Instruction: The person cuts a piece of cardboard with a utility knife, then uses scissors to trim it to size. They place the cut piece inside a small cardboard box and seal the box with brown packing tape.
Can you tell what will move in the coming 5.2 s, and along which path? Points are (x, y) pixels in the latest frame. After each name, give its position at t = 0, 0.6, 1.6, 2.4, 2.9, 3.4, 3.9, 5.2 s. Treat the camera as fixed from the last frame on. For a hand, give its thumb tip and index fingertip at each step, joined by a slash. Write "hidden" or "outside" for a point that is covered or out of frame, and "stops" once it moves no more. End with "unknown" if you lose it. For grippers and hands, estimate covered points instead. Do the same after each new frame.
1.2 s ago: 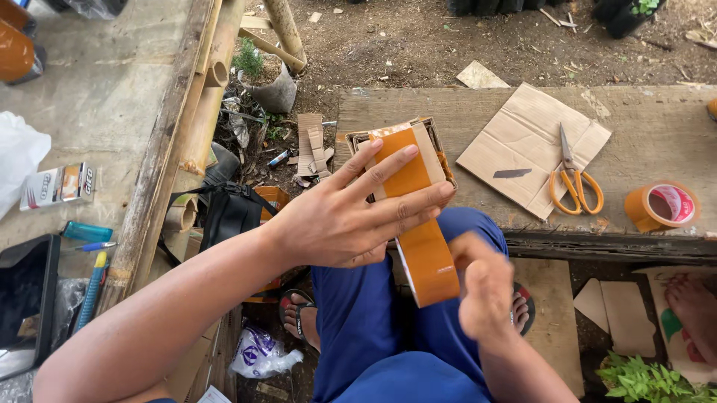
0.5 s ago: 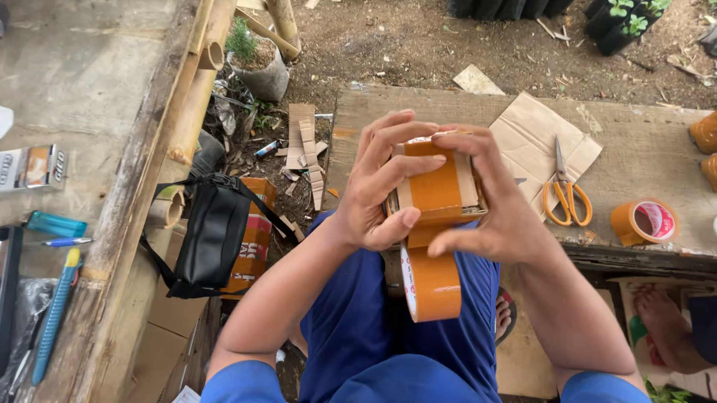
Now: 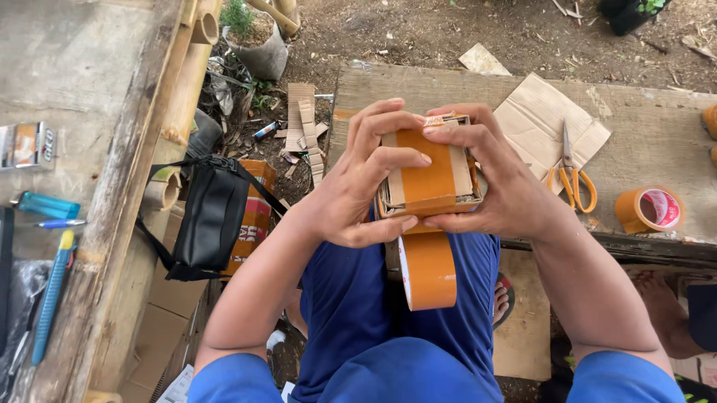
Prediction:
small cardboard box with brown tape: (428, 174) (430, 167) (433, 169) (431, 167) (426, 166) (418, 176) (414, 190) (438, 165)
roll of brown packing tape: (428, 272) (428, 272) (439, 274) (436, 277) (416, 279) (400, 331) (381, 344) (452, 309)
small dark utility knife blade: (518, 167) (510, 167) (479, 228) hidden hidden hidden hidden (510, 166)
left hand: (418, 219)/(428, 152) (416, 224)/(409, 139) (453, 318)/(430, 246) (443, 324)/(452, 232) (412, 323)/(430, 247) (382, 370)/(420, 308) (369, 382)/(401, 318) (429, 96)/(427, 49)
right hand: (429, 226)/(431, 131) (513, 169)/(511, 157) (493, 232)/(497, 231) (511, 171)/(516, 160) (415, 227)/(444, 141) (406, 234)/(437, 145) (401, 191)/(413, 118) (428, 356)/(429, 335)

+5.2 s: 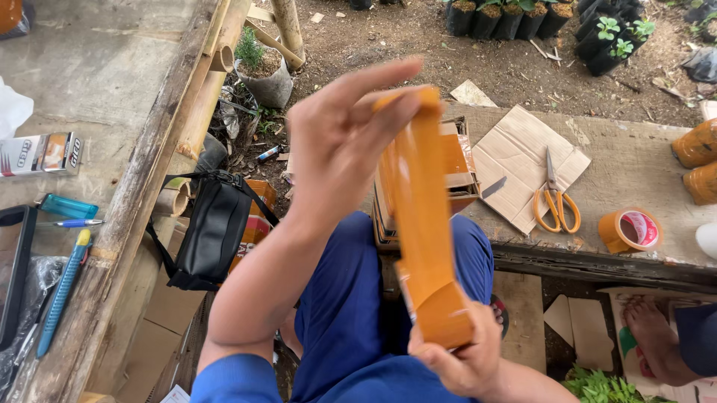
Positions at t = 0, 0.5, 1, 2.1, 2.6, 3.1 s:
small cardboard box with brown tape: (431, 179) (431, 179) (431, 179) (431, 179) (429, 184) (414, 167)
roll of brown packing tape: (439, 310) (447, 256) (452, 254) (456, 272) (443, 288) (436, 268)
left hand: (412, 110)/(411, 74) (419, 68)/(419, 44) (414, 83)/(415, 62) (388, 170)/(401, 109) (407, 224)/(463, 177) (404, 224)/(451, 200)
right hand: (416, 350)/(417, 332) (450, 282)/(437, 249) (452, 282)/(440, 250) (454, 295)/(448, 271) (443, 294)/(437, 280) (464, 258)/(438, 248)

